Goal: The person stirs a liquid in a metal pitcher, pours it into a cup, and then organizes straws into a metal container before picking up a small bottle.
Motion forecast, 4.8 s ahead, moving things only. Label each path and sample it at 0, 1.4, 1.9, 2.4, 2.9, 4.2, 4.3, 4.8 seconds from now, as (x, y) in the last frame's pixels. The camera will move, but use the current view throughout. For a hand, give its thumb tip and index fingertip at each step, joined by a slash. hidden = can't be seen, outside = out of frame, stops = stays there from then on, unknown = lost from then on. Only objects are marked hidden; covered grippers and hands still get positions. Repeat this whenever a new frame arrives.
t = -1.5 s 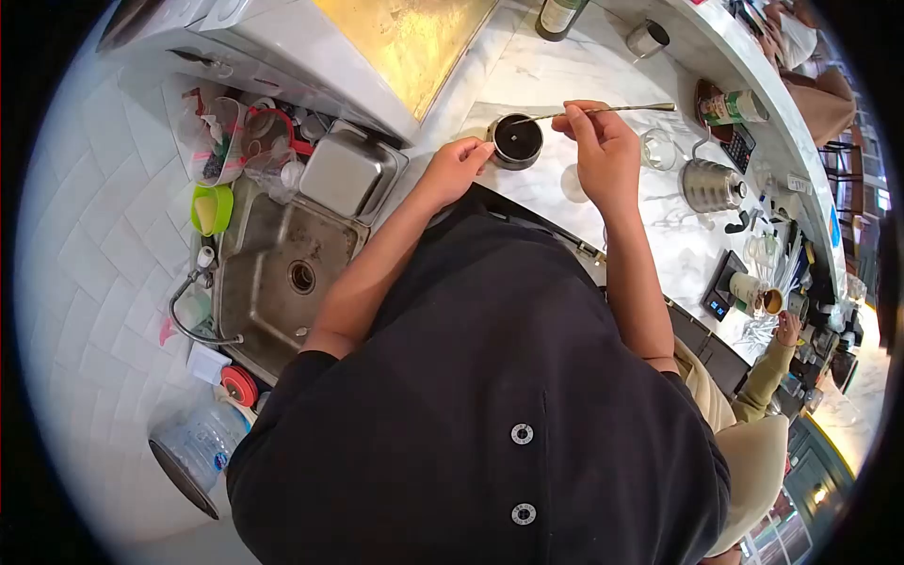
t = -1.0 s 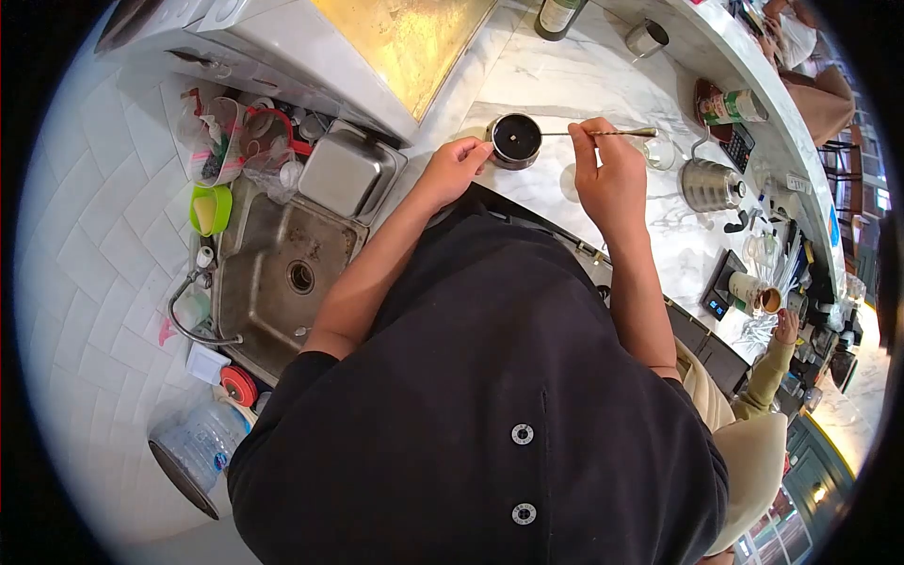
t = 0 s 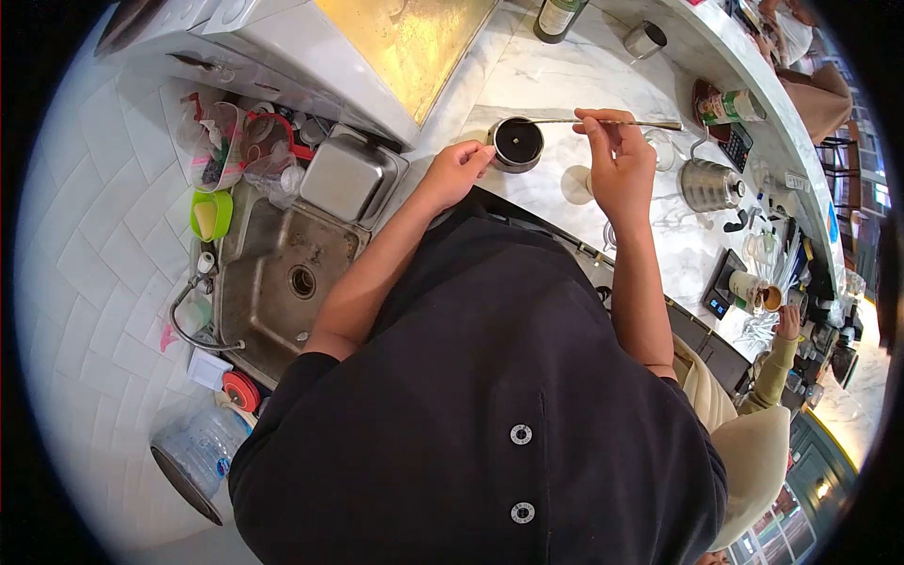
long twisted metal bar spoon: (593, 121) (589, 125) (586, 123) (578, 123) (584, 112) (580, 108) (584, 116) (563, 120)
right hand: (587, 120)/(587, 115) (586, 117)/(589, 111) (584, 119)/(585, 114) (552, 122)/(572, 125) (594, 105)/(597, 96) (596, 103)/(598, 88) (592, 112)/(594, 98) (558, 112)/(558, 98)

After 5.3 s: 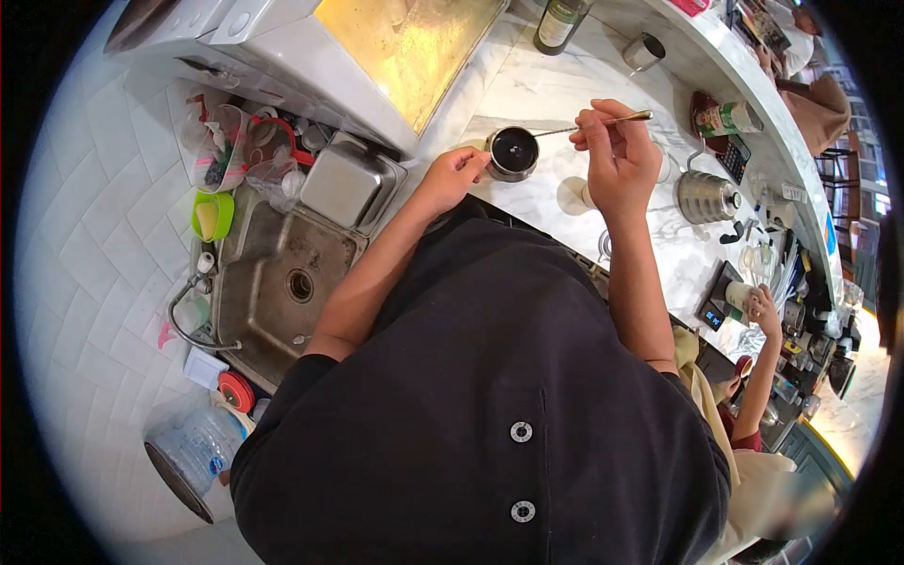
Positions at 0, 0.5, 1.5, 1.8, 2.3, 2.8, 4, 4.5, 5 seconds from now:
long twisted metal bar spoon: (576, 129) (556, 127) (562, 138) (558, 133) (573, 129) (567, 128) (576, 137) (573, 138) (568, 144)
right hand: (590, 117)/(593, 103) (557, 116)/(557, 103) (558, 128)/(553, 114) (561, 120)/(550, 106) (589, 113)/(583, 101) (570, 110)/(564, 102) (554, 139)/(550, 112) (549, 139)/(546, 124) (549, 144)/(543, 128)

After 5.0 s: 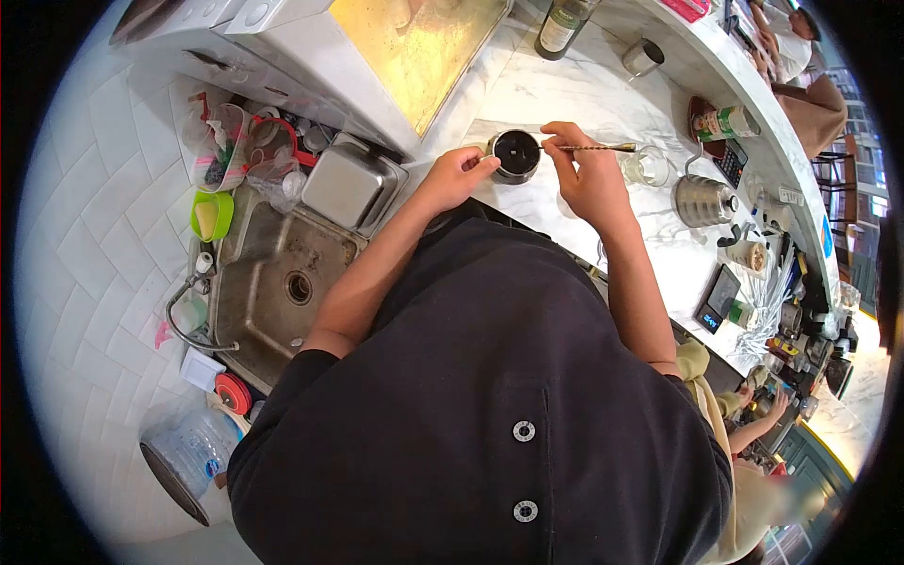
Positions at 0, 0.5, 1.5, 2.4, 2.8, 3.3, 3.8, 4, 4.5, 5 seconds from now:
right hand: (552, 147)/(546, 131) (552, 142)/(547, 127) (537, 154)/(528, 142) (540, 157)/(532, 146) (538, 157)/(530, 147) (545, 152)/(536, 144) (546, 150)/(536, 141) (538, 149)/(528, 140) (542, 154)/(532, 146) (551, 156)/(540, 144)

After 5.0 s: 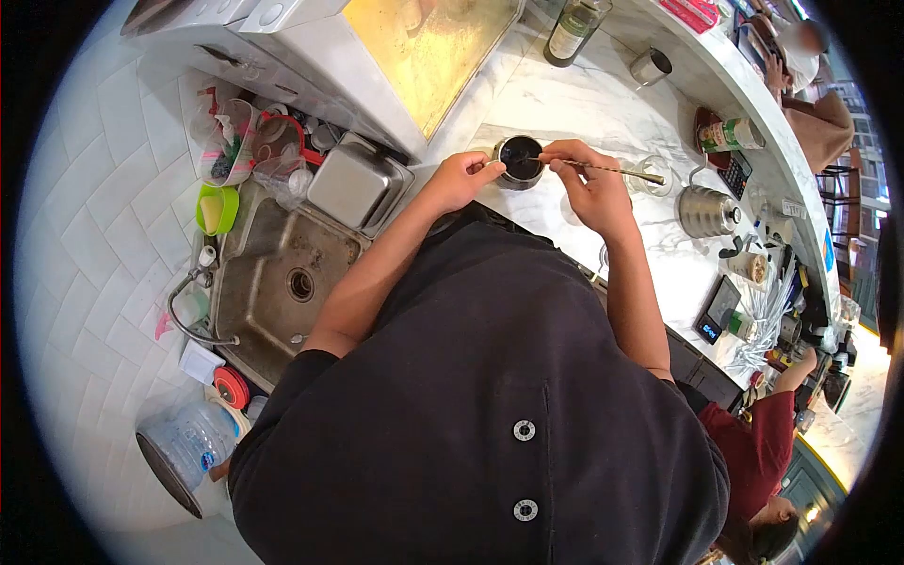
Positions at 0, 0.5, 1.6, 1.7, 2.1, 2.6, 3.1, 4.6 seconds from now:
long twisted metal bar spoon: (585, 165) (587, 162) (582, 159) (587, 158) (590, 158) (592, 156) (585, 153) (586, 147)

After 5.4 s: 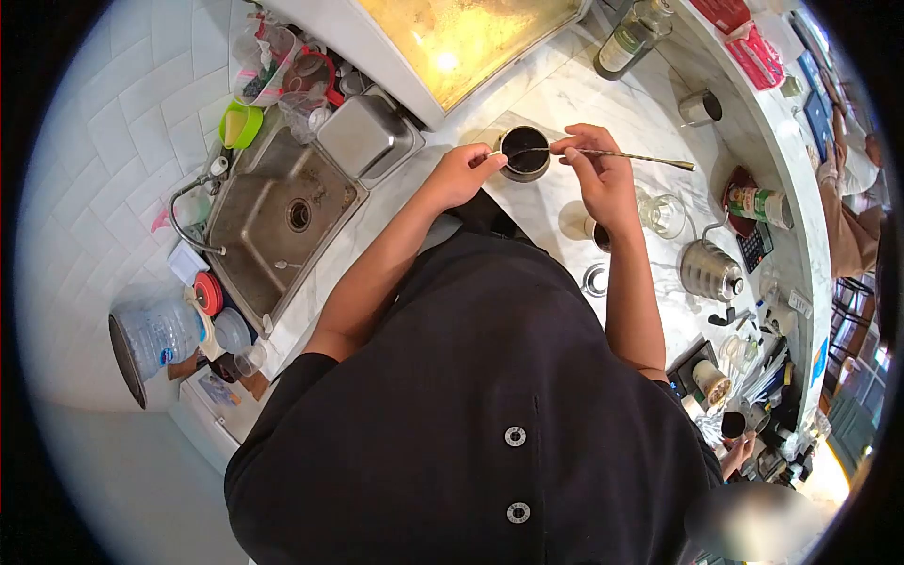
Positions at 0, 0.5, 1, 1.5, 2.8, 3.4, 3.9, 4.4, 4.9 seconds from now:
long twisted metal bar spoon: (596, 153) (599, 149) (597, 147) (599, 153) (584, 170) (587, 157) (583, 171) (571, 162) (570, 162)

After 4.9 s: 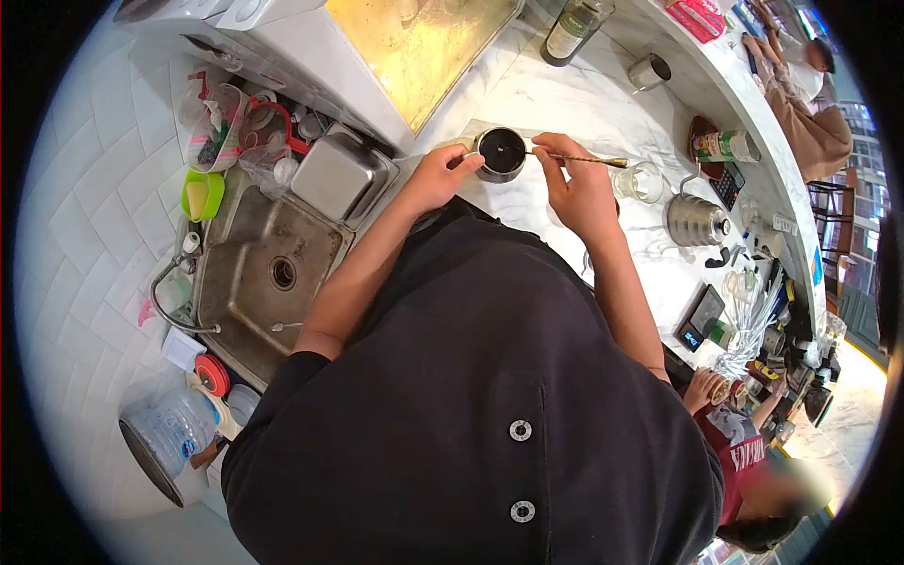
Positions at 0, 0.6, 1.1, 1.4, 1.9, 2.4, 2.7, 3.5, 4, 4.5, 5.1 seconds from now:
long twisted metal bar spoon: (561, 157) (566, 152) (571, 151) (566, 150) (563, 154) (561, 153) (563, 154) (559, 151) (553, 146) (553, 141) (562, 127)
right hand: (543, 153)/(539, 141) (542, 151)/(539, 138) (545, 150)/(542, 135) (544, 149)/(540, 133) (543, 150)/(538, 135) (536, 150)/(530, 135) (542, 151)/(537, 135) (537, 150)/(532, 132) (531, 149)/(525, 132) (533, 146)/(526, 127) (521, 139)/(521, 122)

